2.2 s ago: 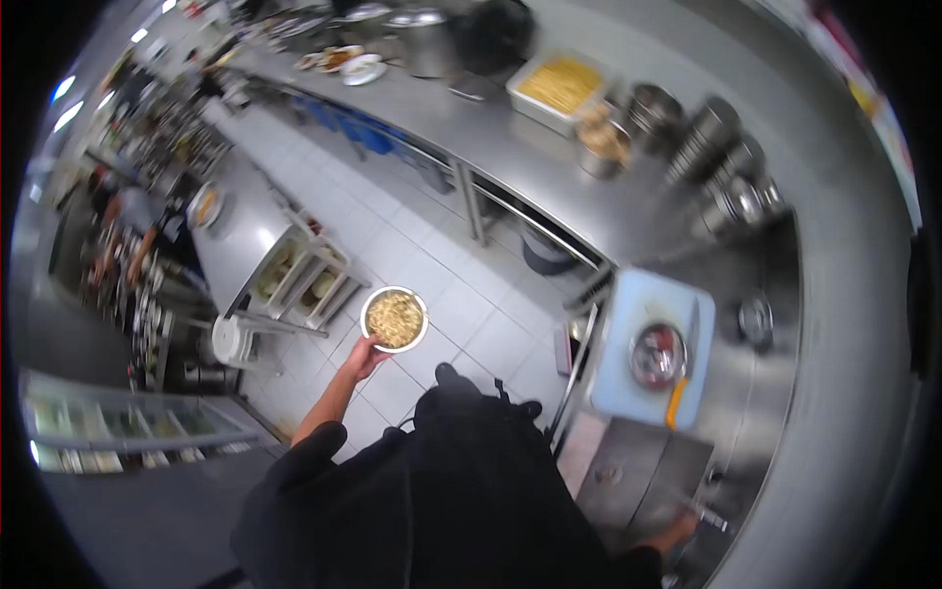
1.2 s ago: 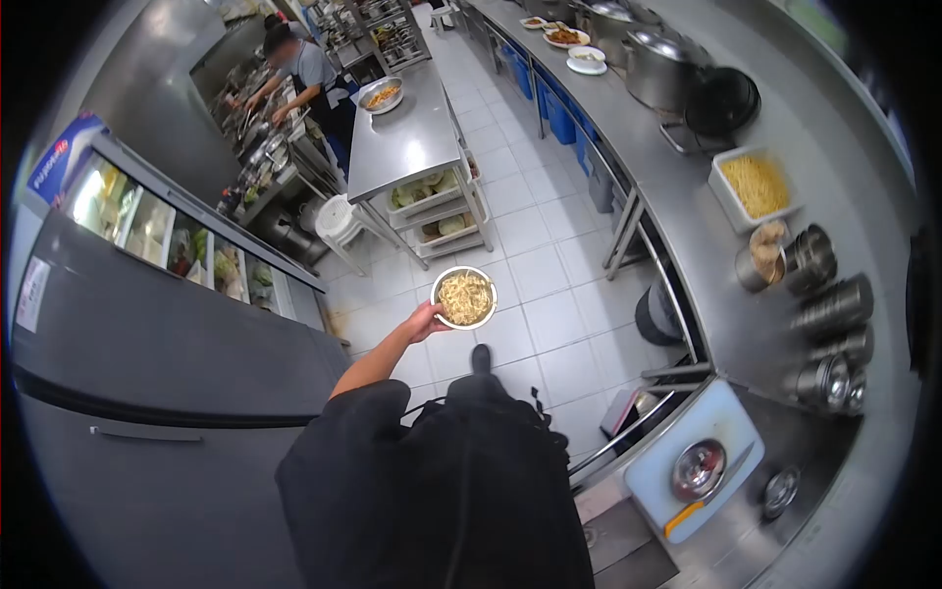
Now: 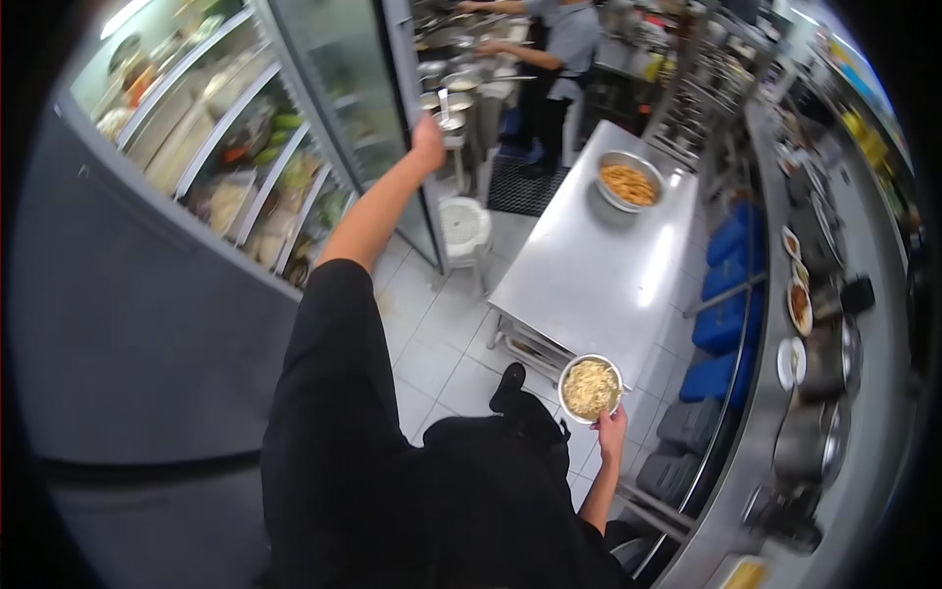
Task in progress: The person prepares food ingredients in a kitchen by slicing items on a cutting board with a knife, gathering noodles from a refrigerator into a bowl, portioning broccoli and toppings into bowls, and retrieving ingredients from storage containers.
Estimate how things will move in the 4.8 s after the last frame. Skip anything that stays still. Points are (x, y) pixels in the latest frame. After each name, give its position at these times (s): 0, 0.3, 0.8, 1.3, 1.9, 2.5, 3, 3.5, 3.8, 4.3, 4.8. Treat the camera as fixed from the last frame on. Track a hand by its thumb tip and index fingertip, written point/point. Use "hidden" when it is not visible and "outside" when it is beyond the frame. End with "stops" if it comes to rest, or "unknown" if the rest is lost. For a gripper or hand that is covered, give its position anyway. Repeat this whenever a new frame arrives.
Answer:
steel bowl of noodles: (590, 389) (613, 317) (595, 304) (631, 366) (718, 433) (756, 316) (755, 218) (748, 163) (744, 153) (737, 134) (734, 132)
glass refrigerator door: (361, 118) (341, 108) (222, 115) (228, 114) (257, 127) stops
left hand: (436, 145)/(431, 136) (404, 171)/(396, 160) (263, 207)/(252, 196) (236, 191)/(225, 178) (687, 373)/(690, 366) (750, 313)/(745, 300) (750, 219)/(740, 208) (749, 167)/(737, 162) (745, 158)/(733, 155) (736, 137)/(724, 133) (732, 134)/(721, 130)
right hand: (602, 406)/(603, 396) (625, 337)/(624, 330) (597, 328)/(599, 325) (626, 389)/(629, 386) (713, 453)/(714, 450) (763, 335)/(760, 331) (784, 216)/(779, 212) (743, 64)/(740, 63) (694, 47)/(691, 44) (692, 46)/(687, 41) (685, 45)/(682, 40)

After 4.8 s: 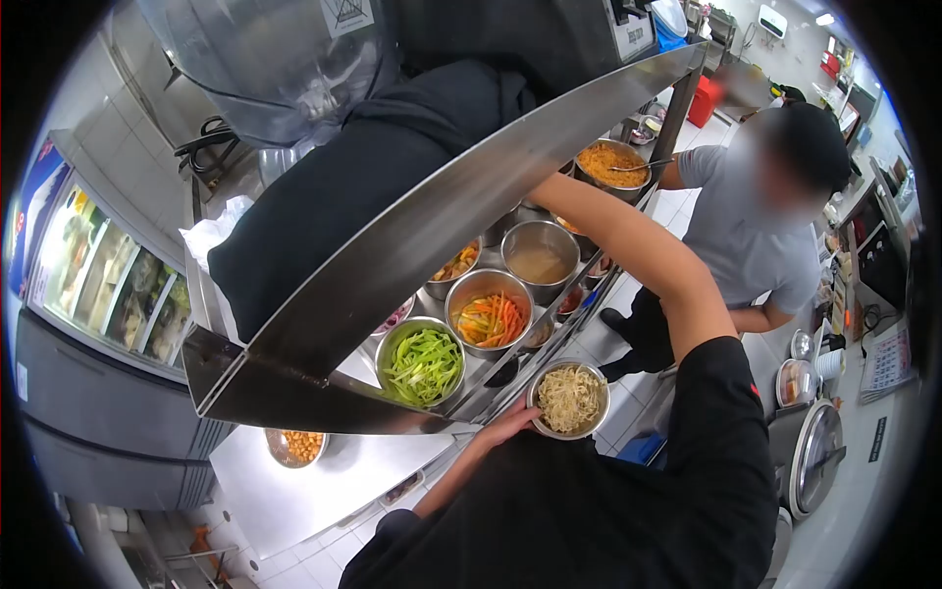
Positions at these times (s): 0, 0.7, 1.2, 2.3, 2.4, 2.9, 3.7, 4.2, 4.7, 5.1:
steel bowl of noodles: (568, 399) (574, 390) (654, 398) (748, 354) (751, 351) (759, 317) (742, 211) (711, 152) (688, 113) (662, 114)
handful of dark mushrooms: hidden (482, 188) (709, 398) hidden hidden (779, 294) (762, 238) (755, 201) (744, 156) (708, 109)
left hand: (539, 412)/(540, 386) (546, 402)/(549, 383) (631, 405)/(634, 384) (737, 352)/(739, 340) (738, 349)/(739, 338) (749, 317)/(747, 303) (740, 217)/(728, 212) (714, 159)/(703, 156) (689, 116)/(684, 118) (663, 118)/(657, 120)
right hand: (477, 192)/(468, 182) (493, 196)/(492, 185) (711, 406)/(707, 401) (793, 363)/(788, 359) (797, 352)/(791, 349) (782, 292)/(782, 289) (763, 233)/(759, 236) (757, 199)/(753, 200) (746, 154)/(743, 155) (708, 107)/(707, 110)

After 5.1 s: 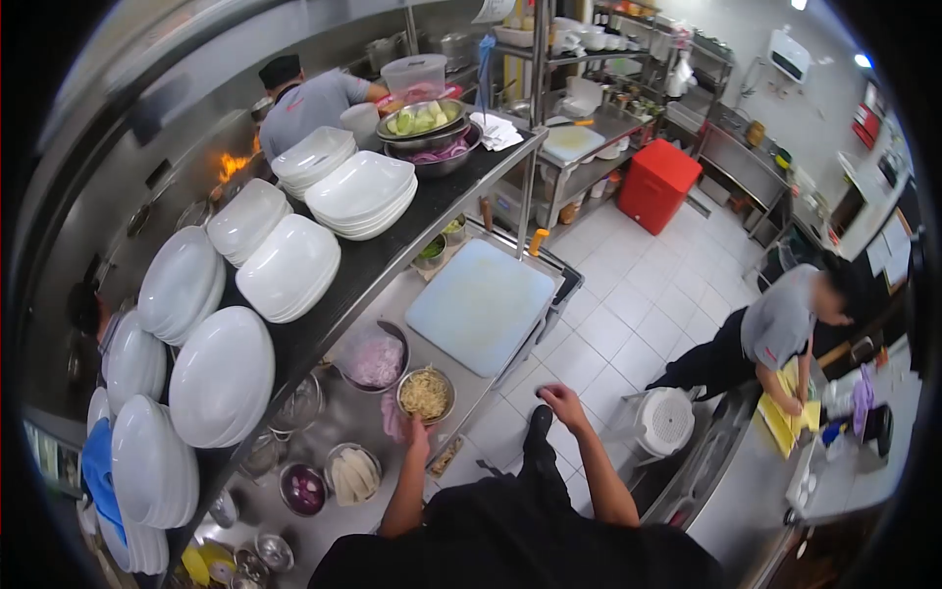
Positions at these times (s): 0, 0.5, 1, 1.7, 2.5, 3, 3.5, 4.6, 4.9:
handful of dark mushrooms: (542, 393) (492, 305) (500, 289) stops
chef's knife with orange handle: (537, 241) (537, 241) (537, 241) (537, 241) (560, 246) (509, 281) (498, 281) (491, 282) (490, 282)
left hand: (418, 411)/(414, 406) (435, 427)/(417, 433) (497, 307)/(493, 296) (513, 298)/(504, 285) (504, 288)/(500, 285) (505, 299)/(504, 294) stops
right hand: (542, 391)/(543, 390) (492, 307)/(492, 297) (509, 289)/(506, 284) (535, 244)/(535, 242) (584, 247)/(591, 244) (539, 294)/(544, 289) (525, 295)/(532, 291) (518, 296)/(524, 293) (517, 297)/(522, 293)

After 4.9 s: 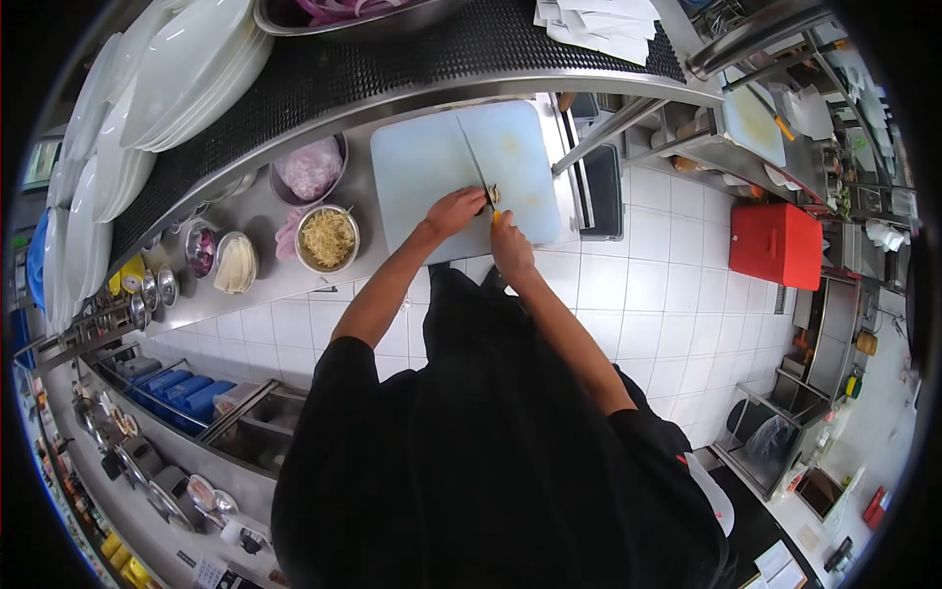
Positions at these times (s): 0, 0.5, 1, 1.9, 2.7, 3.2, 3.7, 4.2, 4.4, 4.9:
chef's knife with orange handle: (483, 177) (485, 183) (487, 185) (481, 184) (476, 182) (470, 181) (467, 175) stops
left hand: (477, 207)/(483, 201) (476, 222)/(477, 217) (476, 216)/(481, 210) (470, 215)/(479, 203) (463, 223)/(475, 210) (455, 209)/(462, 201) stops
right hand: (496, 220)/(507, 220) (503, 232)/(512, 230) (507, 232)/(516, 231) (499, 228)/(508, 223) (491, 229)/(502, 227) (485, 230)/(498, 227) (478, 224)/(492, 216) stops

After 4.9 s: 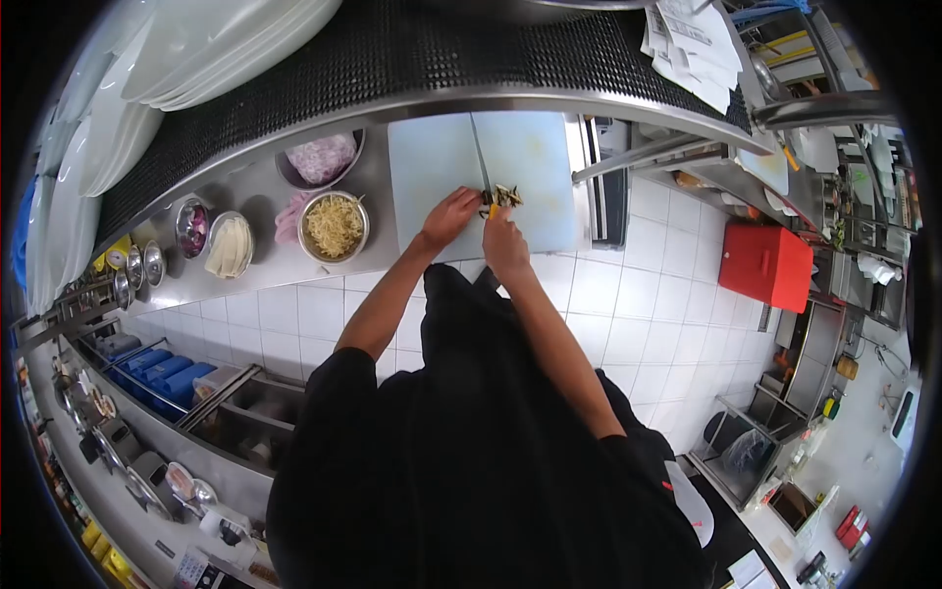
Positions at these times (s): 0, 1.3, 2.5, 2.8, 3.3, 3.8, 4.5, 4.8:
handful of dark mushrooms: (500, 199) hidden (501, 200) (502, 200) (465, 205) (325, 226) (321, 243) (325, 247)
chef's knife with orange handle: (484, 172) (499, 188) (560, 218) (534, 221) (489, 238) (413, 267) (371, 253) (392, 250)
left hand: (471, 214)/(480, 205) (481, 203)/(493, 199) (477, 212)/(477, 204) (484, 204)/(471, 183) (465, 196)/(452, 179) (318, 219)/(309, 209) (334, 261)/(336, 234) (329, 265)/(326, 252)
right hand: (492, 228)/(507, 213) (502, 215)/(501, 224) (570, 246)/(574, 253) (549, 256)/(554, 262) (504, 263)/(515, 266) (445, 283)/(462, 282) (396, 258)/(416, 270) (426, 261)/(445, 262)

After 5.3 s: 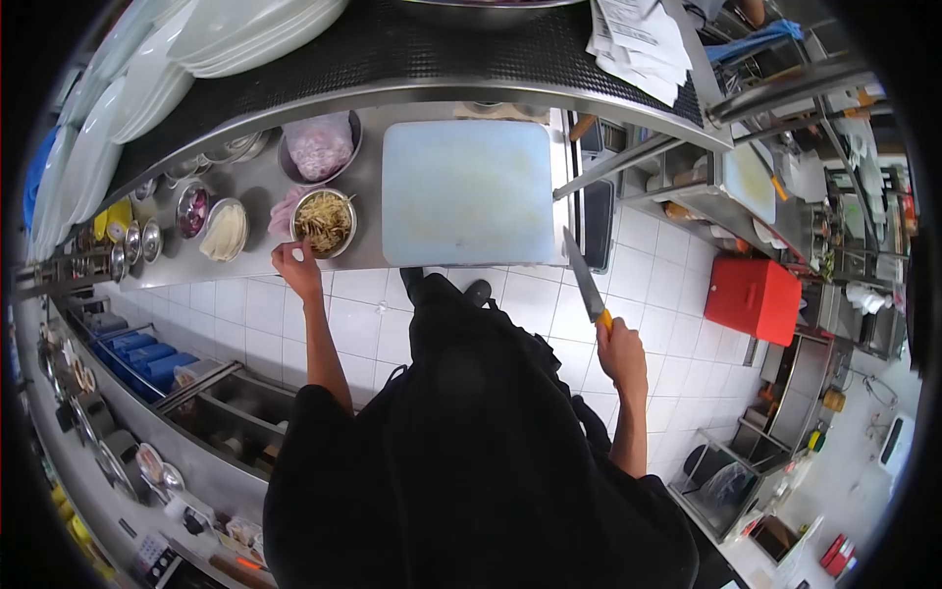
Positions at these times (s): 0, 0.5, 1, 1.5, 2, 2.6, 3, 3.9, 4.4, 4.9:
steel bowl of noodles: (322, 222) (322, 222) (322, 222) (322, 222) (322, 222) (322, 222) (322, 222) (221, 241) (238, 225) (238, 225)
chef's knife with orange handle: (589, 289) (587, 245) (582, 223) (550, 239) (491, 269) (491, 269) (491, 269) (491, 269) hidden hidden
white square serving bowl: (250, 18) (250, 18) (250, 18) (250, 18) outside (194, 309) (209, 300) (219, 402) (206, 380) (172, 339)
left hand: (305, 240)/(298, 237) (301, 241)/(280, 237) (312, 249)/(311, 258) (336, 234)/(339, 236) (236, 337)/(242, 331) (150, 330)/(189, 326) (189, 325)/(206, 308) (220, 424)/(226, 408) (203, 400)/(211, 386) (168, 358)/(174, 347)
right hand: (602, 326)/(613, 333) (593, 262)/(602, 270) (580, 230)/(589, 230) (264, 216)/(260, 199) (196, 5)/outside (183, 333)/(186, 321) (229, 303)/(229, 291) (233, 247)/(241, 246) (246, 234)/(254, 235) (279, 214)/(287, 197)

